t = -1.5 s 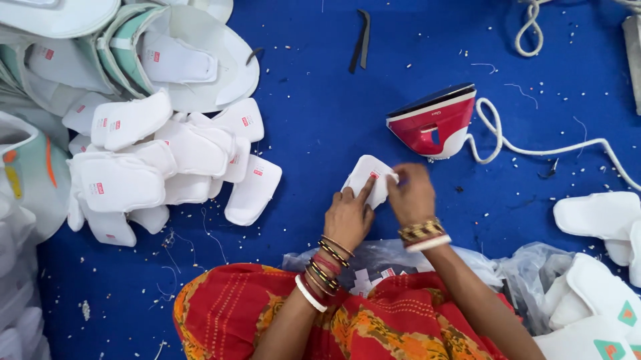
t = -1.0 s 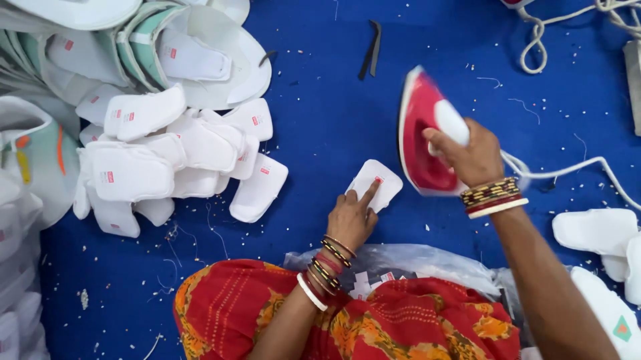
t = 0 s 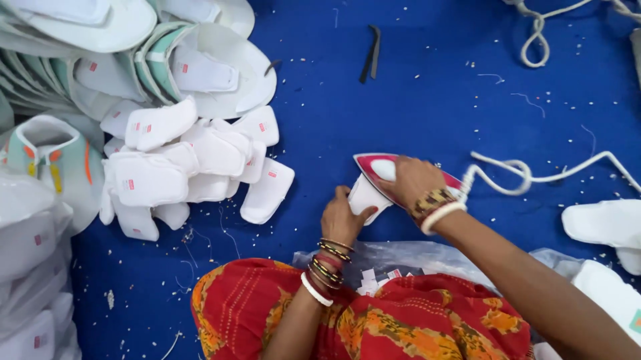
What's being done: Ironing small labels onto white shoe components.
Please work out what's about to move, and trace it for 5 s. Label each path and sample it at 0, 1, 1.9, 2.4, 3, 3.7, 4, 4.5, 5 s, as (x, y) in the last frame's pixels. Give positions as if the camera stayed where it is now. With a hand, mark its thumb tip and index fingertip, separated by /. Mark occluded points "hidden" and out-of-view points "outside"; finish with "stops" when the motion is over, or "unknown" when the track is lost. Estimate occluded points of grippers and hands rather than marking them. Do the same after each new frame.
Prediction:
red and white iron: (403, 180) (441, 112) (477, 139) (477, 139) (477, 139) (477, 139) (477, 139) (467, 132) (417, 183)
white shoe tongue: (367, 197) (191, 143) (170, 151) stops
white shoe tongue: hidden hidden hidden (415, 213) (370, 189) (365, 193) (369, 192) (369, 197) (367, 198)
small red-printed label: hidden hidden hidden hidden (377, 202) (378, 187) (377, 186) (378, 189) hidden
left hand: (377, 208)/(347, 192) (191, 184)/(188, 198) (356, 206)/(372, 192) (361, 208)/(368, 184) (364, 209)/(371, 188) (371, 215)/(376, 185) stops
right hand: (375, 182)/(401, 171) (436, 129)/(454, 125) (608, 241)/outside (438, 214)/(452, 201) (382, 198)/(382, 194) (384, 184)/(389, 182) (398, 187)/(401, 181) (461, 144)/(469, 141) (386, 187)/(415, 184)

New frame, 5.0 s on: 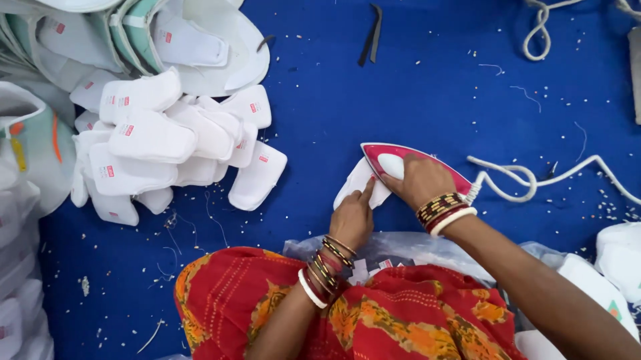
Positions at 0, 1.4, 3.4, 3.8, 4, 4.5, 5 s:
red and white iron: (413, 172) (398, 165) (449, 101) stops
white shoe tongue: (362, 186) (366, 189) (91, 117) stops
white shoe tongue: hidden hidden (569, 284) (570, 229) (398, 174) (373, 174) (370, 177)
bunch of small white labels: hidden hidden (336, 190) (327, 189) (320, 185) (334, 190) hidden
small red-printed label: hidden hidden hidden hidden hidden (358, 184) (375, 180)
left hand: (366, 205)/(372, 178) (366, 198)/(339, 197) (338, 185)/(351, 166) (335, 179)/(339, 173) (329, 174)/(334, 170) (353, 185)/(352, 182) (366, 191)/(365, 189)
right hand: (381, 175)/(410, 173) (371, 164)/(395, 152) (597, 272)/(611, 252) (565, 248)/(586, 222) (406, 202)/(398, 186) (367, 188)/(366, 176) (383, 176)/(380, 171)

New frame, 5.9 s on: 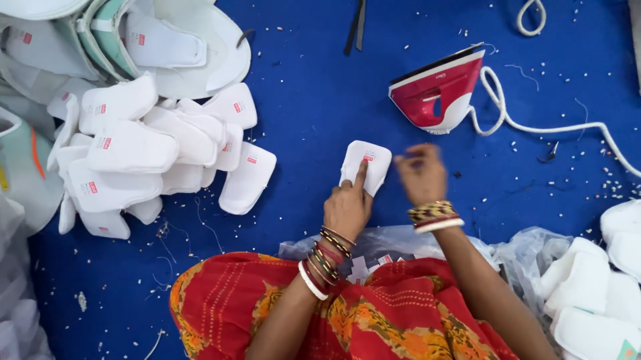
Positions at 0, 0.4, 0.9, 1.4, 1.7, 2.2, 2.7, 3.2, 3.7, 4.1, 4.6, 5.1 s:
red and white iron: (439, 92) (425, 85) (395, 148) (388, 166) (376, 144) (379, 143) (459, 98) (442, 103) stops
white shoe tongue: (365, 170) (361, 172) (361, 178) (358, 187) (361, 179) (362, 181) (138, 135) stops
white shoe tongue: hidden hidden hidden hidden hidden hidden hidden hidden (597, 255) (378, 182) (375, 172) (372, 180)
bunch of small white labels: hidden hidden hidden hidden hidden hidden (228, 187) (342, 195) (339, 193) (328, 189) (339, 198) hidden
small red-printed label: hidden hidden hidden hidden hidden hidden hidden hidden hidden hidden (354, 186) (380, 175)
left hand: (365, 193)/(364, 159) (364, 195)/(360, 160) (363, 193)/(357, 166) (359, 196)/(336, 189) (359, 193)/(336, 192) (357, 196)/(335, 197) (216, 168)/(220, 163) (342, 192)/(353, 175) (348, 184)/(356, 169) (318, 168)/(344, 160) (326, 171)/(355, 166) (379, 199)/(372, 192)
right hand: (398, 159)/(413, 150) (421, 101)/(435, 98) (365, 148)/(393, 136) (361, 166)/(384, 153) (353, 145)/(378, 135) (355, 133)/(379, 120) (452, 121)/(461, 104) (552, 211)/(555, 193) (603, 250)/(612, 237) (376, 219)/(370, 210) (354, 190)/(360, 178) (385, 175)/(376, 176)

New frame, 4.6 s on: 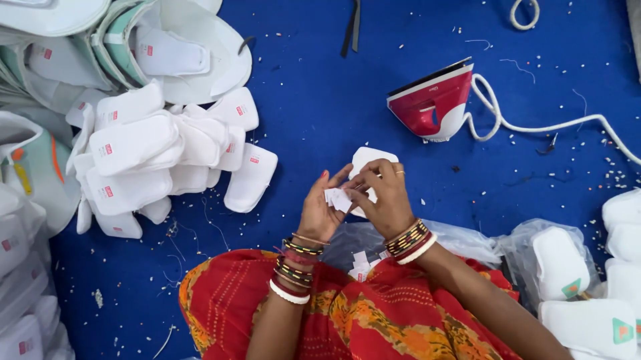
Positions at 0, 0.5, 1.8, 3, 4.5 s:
red and white iron: (434, 103) (434, 103) (415, 137) (395, 172) (432, 107)
white shoe tongue: (372, 172) (370, 181) (370, 181) (367, 194) (148, 126)
small red-printed label: (351, 187) (378, 176) (372, 170) hidden hidden
left hand: (323, 173)/(352, 167) (377, 200)/(370, 193) (375, 203)/(369, 167) (373, 199)/(345, 193) (332, 192)/(342, 179)
right hand: (351, 191)/(357, 179) (383, 176)/(374, 177) (396, 138)/(425, 128) (369, 175)/(394, 166) (512, 202)/(522, 186)

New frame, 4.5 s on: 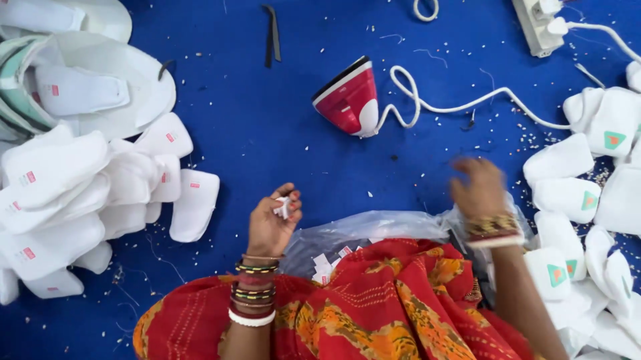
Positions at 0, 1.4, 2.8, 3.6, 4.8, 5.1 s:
red and white iron: (349, 100) (349, 100) (346, 100) (335, 156) (320, 152) (330, 84)
white shoe tongue: hidden (321, 182) (322, 188) (318, 193) (319, 199) (261, 172)
bunch of small white labels: (281, 207) (309, 207) hidden hidden hidden hidden
small red-printed label: hidden (324, 195) (329, 176) (327, 175) hidden hidden
left hand: (281, 202)/(289, 187) (312, 204)/(326, 198) (333, 211)/(325, 177) (320, 212)/(293, 209) (321, 212)/(299, 215) (253, 198)/(247, 208)
right hand: (449, 181)/(455, 164) (324, 194)/(322, 188) (357, 121)/(366, 109) (317, 152)/(344, 139) (298, 150)/(322, 132) (335, 107)/(348, 92)

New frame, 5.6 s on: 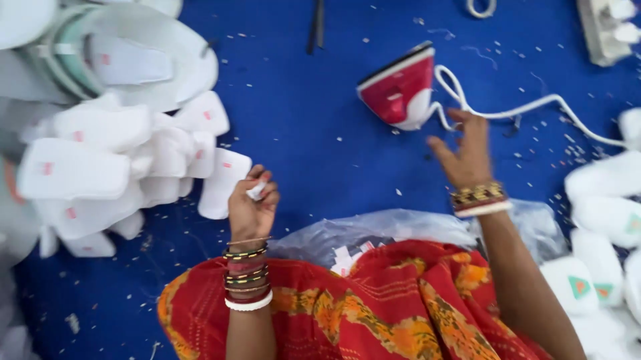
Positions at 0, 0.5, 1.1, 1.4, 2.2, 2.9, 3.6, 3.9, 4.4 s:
red and white iron: (401, 90) (401, 90) (401, 90) (401, 90) (401, 90) (401, 90) (384, 167) (378, 158) (366, 167)
white shoe tongue: hidden (540, 297) (384, 198) (346, 196) (349, 194) (347, 188) (349, 189) (352, 192) (347, 200)
bunch of small white labels: (256, 191) (316, 188) (301, 187) (304, 193) hidden hidden hidden hidden hidden
left hand: (250, 180)/(252, 169) (321, 181)/(329, 163) (308, 182)/(311, 179) (307, 188)/(311, 187) (350, 201)/(353, 208) (351, 211)/(353, 177) (354, 213)/(354, 179) (351, 205)/(335, 200) (349, 203)/(324, 203)
right hand: (436, 144)/(453, 119) (536, 282)/(557, 254) (422, 204)/(402, 197) (368, 196)/(347, 188) (365, 182)/(354, 177) (369, 171)/(373, 164) (359, 173)/(386, 156) (350, 163)/(378, 153) (336, 178)/(360, 163)

